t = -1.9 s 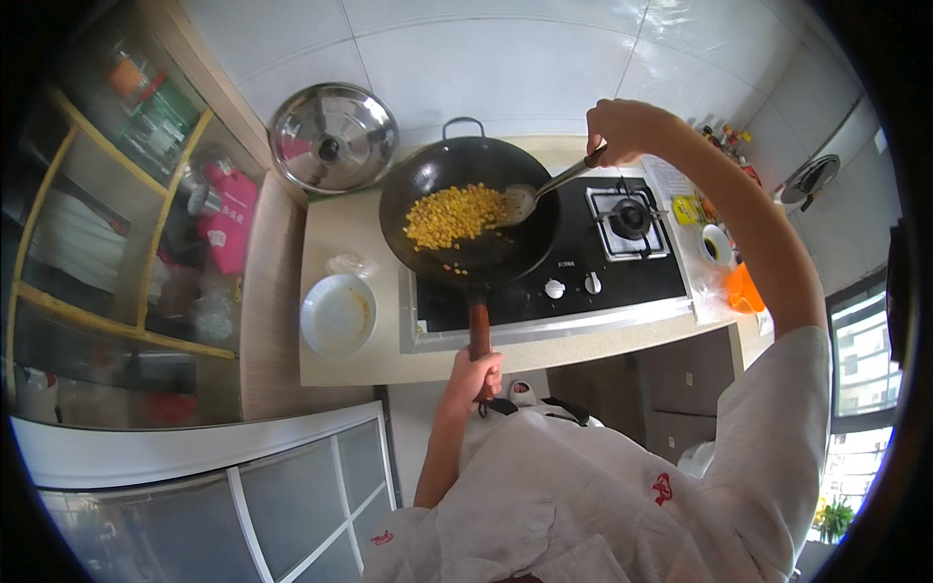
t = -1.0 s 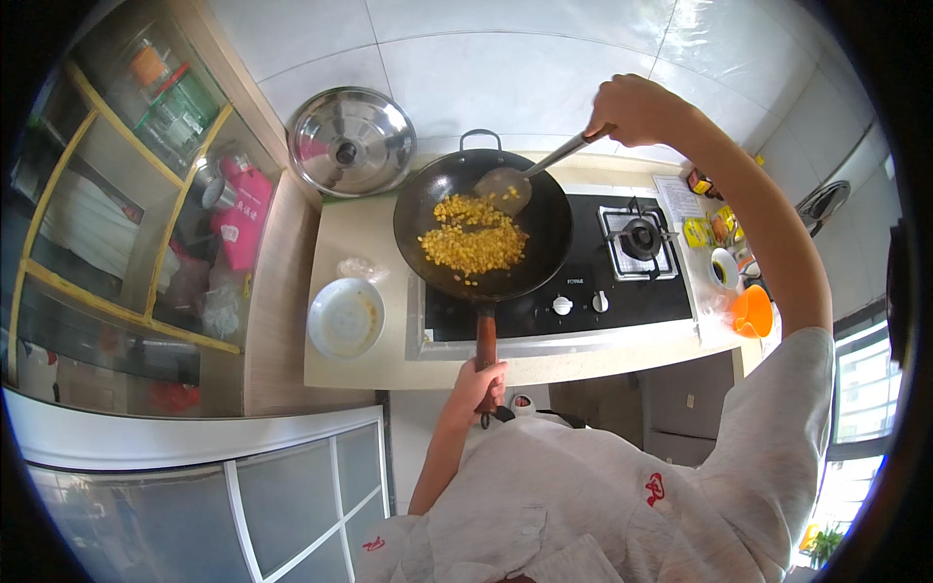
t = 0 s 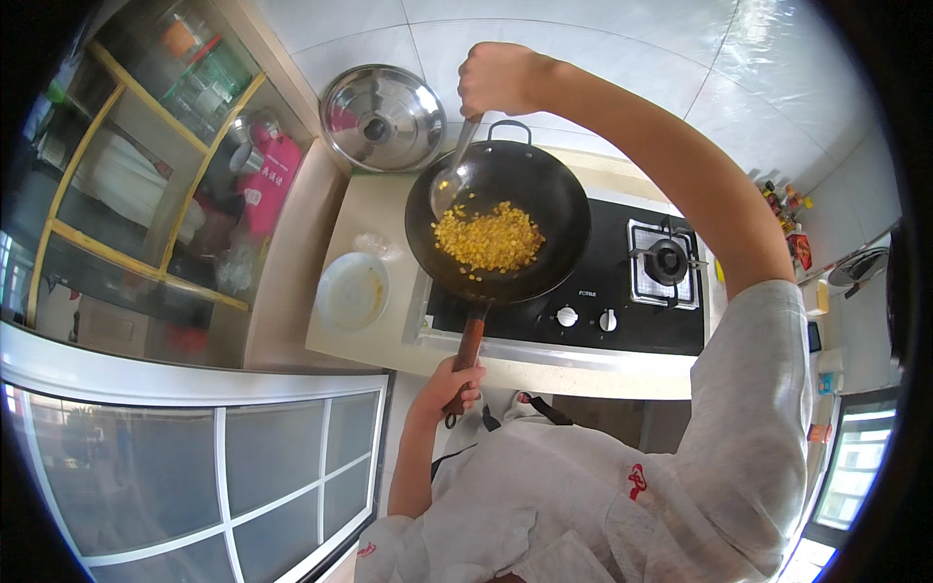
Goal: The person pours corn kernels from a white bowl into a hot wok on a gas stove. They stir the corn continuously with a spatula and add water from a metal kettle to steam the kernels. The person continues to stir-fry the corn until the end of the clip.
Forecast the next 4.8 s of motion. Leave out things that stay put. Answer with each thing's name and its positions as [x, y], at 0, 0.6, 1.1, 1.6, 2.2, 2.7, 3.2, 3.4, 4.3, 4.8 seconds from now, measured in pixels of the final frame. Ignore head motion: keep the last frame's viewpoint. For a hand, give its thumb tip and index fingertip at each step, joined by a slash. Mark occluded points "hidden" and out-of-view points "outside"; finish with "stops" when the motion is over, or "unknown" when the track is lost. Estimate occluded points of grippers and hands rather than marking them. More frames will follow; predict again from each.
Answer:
metal spatula with wooden handle: [459, 153] [451, 182] [485, 219] [471, 239] [536, 237] [573, 212] [574, 237] [544, 265] [512, 234] [542, 254]
left hand: [484, 372]/[477, 370] [501, 372]/[493, 371] [516, 380]/[507, 377] [512, 376]/[507, 370] [510, 385]/[508, 377] [496, 382]/[485, 378] [483, 379]/[476, 375] [484, 381]/[477, 375] stops
right hand: [490, 97]/[487, 108] [479, 120]/[475, 126] [537, 177]/[560, 171] [517, 178]/[547, 197] [595, 210]/[612, 205] [634, 197]/[640, 189] [637, 215]/[630, 212] [606, 252]/[613, 251] [572, 234]/[580, 231] [594, 230]/[623, 230]

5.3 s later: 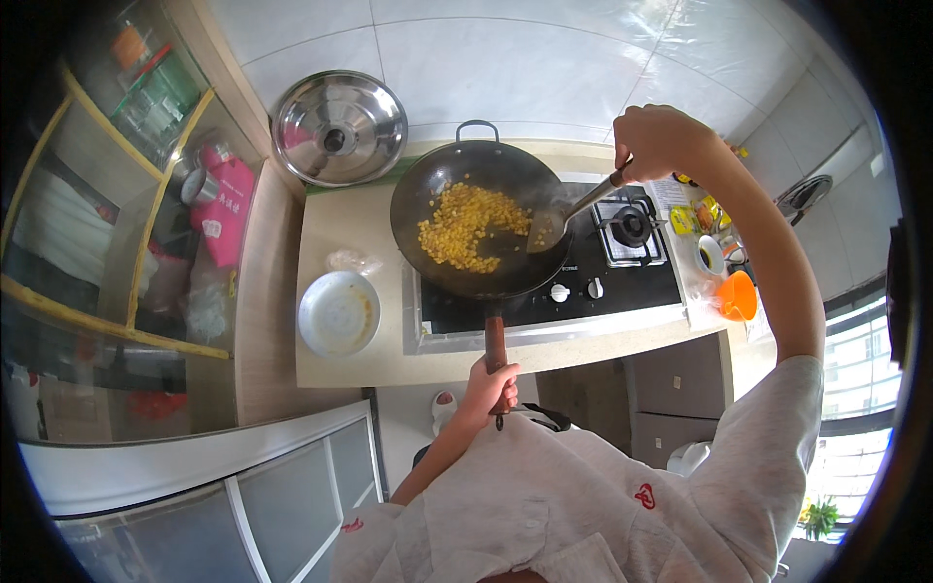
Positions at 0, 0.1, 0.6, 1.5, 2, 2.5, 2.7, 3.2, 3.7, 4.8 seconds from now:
metal spatula with wooden handle: [579, 206] [571, 205] [566, 211] [495, 220] [556, 256] [532, 223] [560, 234] [549, 243] [578, 205] [573, 168]
right hand: [620, 182]/[628, 169] [617, 184]/[624, 172] [632, 180]/[625, 172] [558, 213]/[562, 218] [633, 266]/[626, 262] [599, 239]/[591, 237] [630, 258]/[618, 254] [614, 276]/[608, 274] [638, 194]/[635, 184] [630, 153]/[625, 141]

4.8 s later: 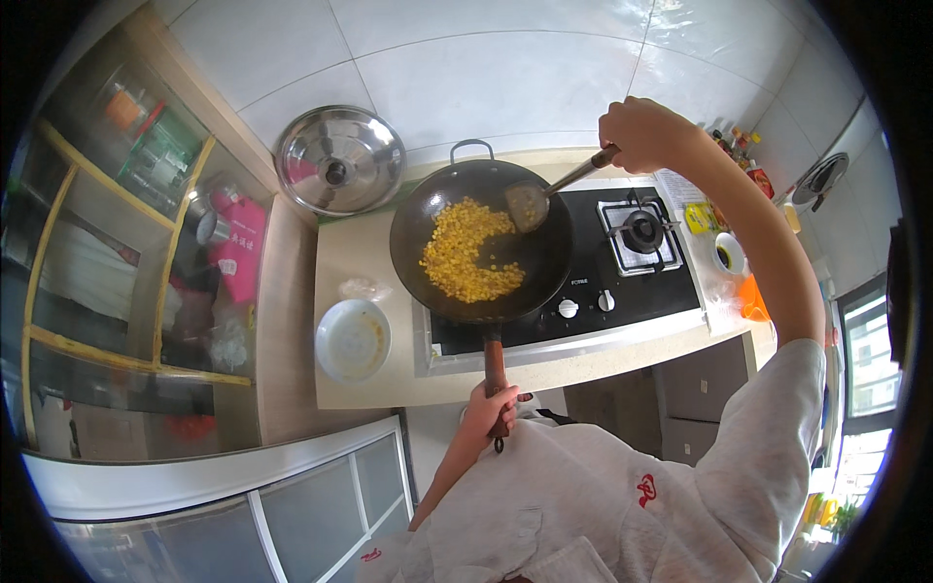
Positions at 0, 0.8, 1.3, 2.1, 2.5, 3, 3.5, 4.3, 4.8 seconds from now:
metal spatula with wooden handle: [560, 184] [471, 193] [543, 253] [456, 294] [537, 259] [546, 211] [536, 227] [452, 223] [504, 287]
left hand: [517, 389]/[508, 391] [518, 388]/[508, 388] [524, 386]/[513, 388] [544, 382]/[532, 382] [541, 384]/[527, 384] [526, 387]/[516, 387] [520, 388]/[509, 385] [548, 380]/[536, 377] [544, 381]/[533, 377]
right hand: [618, 161]/[612, 148] [525, 138]/[515, 145] [583, 205]/[611, 192] [484, 275]/[525, 283] [567, 223]/[609, 212] [601, 189]/[611, 176] [578, 187]/[590, 178] [496, 190]/[529, 186] [549, 269]/[582, 268]

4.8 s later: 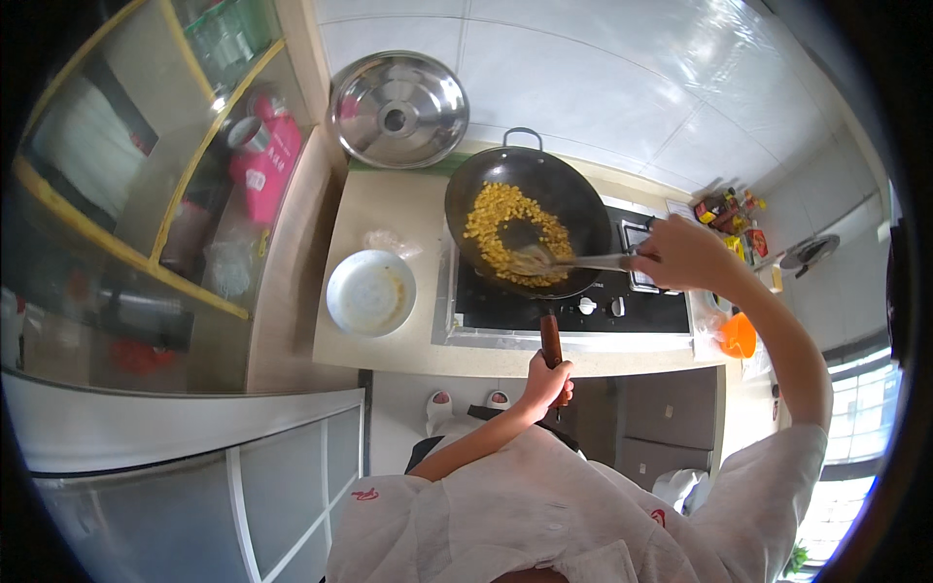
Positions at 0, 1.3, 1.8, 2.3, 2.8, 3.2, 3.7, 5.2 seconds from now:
metal spatula with wooden handle: [580, 262] [641, 226] [585, 205] [592, 251] [593, 271] [568, 223] [583, 236] [590, 175]
right hand: [629, 255]/[649, 261] [685, 196]/[690, 198] [634, 189]/[638, 191] [639, 277]/[631, 277] [645, 300]/[634, 294] [622, 244]/[622, 245] [633, 266]/[625, 264] [641, 164]/[635, 159]

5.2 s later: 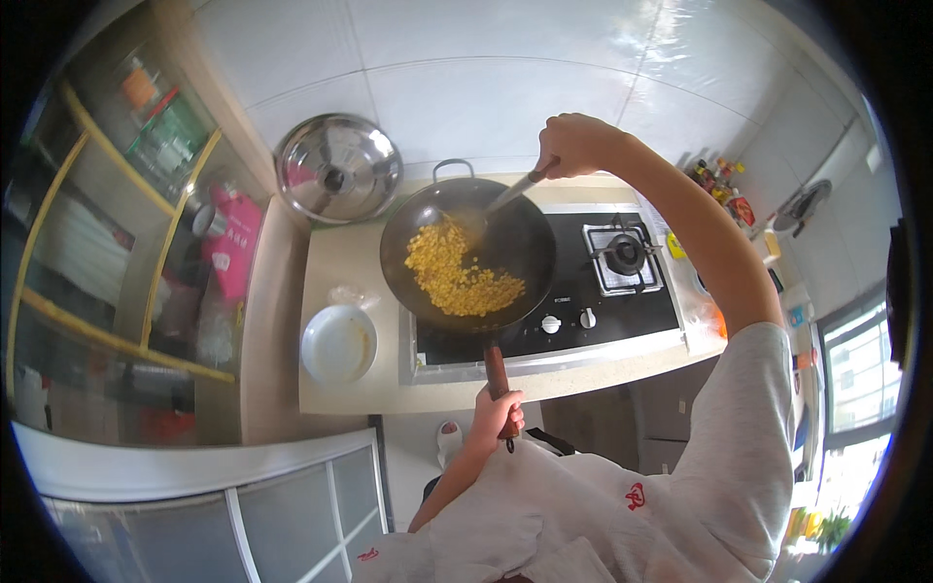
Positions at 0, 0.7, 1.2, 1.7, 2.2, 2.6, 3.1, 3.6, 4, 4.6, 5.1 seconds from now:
metal spatula with wooden handle: [501, 200] [500, 233] [485, 256] [548, 230] [497, 233] [501, 274] [434, 255] [534, 254] [567, 232] [479, 255] [528, 226]
right hand: [554, 173]/[548, 168] [543, 184]/[556, 183] [509, 208]/[529, 198] [561, 173]/[562, 158] [538, 205]/[548, 201] [548, 223]/[569, 224] [452, 223]/[463, 231] [605, 241]/[604, 256] [619, 223]/[612, 220] [533, 255]/[534, 257] [616, 227]/[598, 224]

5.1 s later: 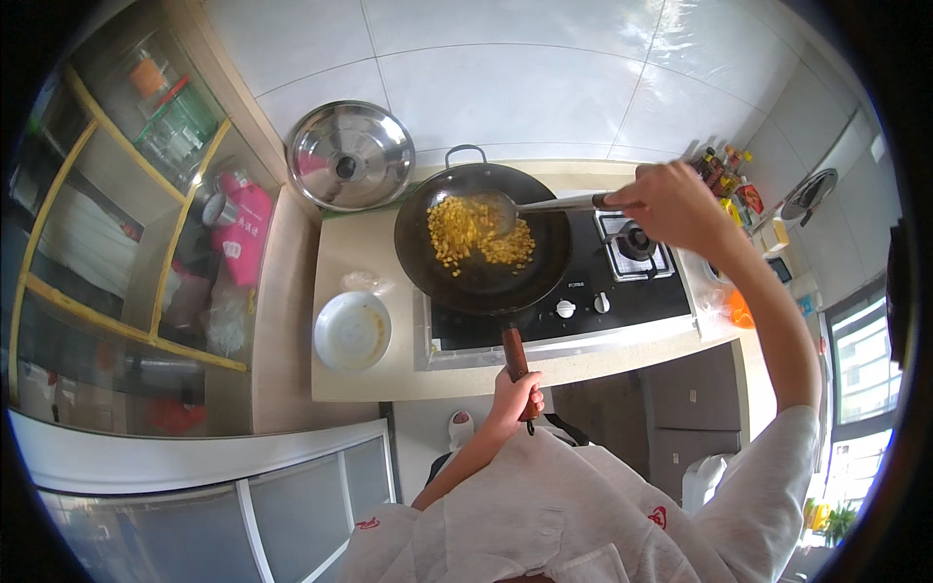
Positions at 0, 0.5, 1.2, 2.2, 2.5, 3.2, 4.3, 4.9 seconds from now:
metal spatula with wooden handle: [547, 206] [557, 206] [516, 205] [472, 203] [538, 254] [498, 176] [520, 237] [557, 224]
right hand: [633, 206]/[616, 204] [603, 174]/[599, 169] [571, 165]/[558, 169] [510, 190]/[525, 191] [596, 231]/[596, 233] [565, 142]/[559, 141] [541, 187]/[564, 182] [593, 184]/[607, 173]

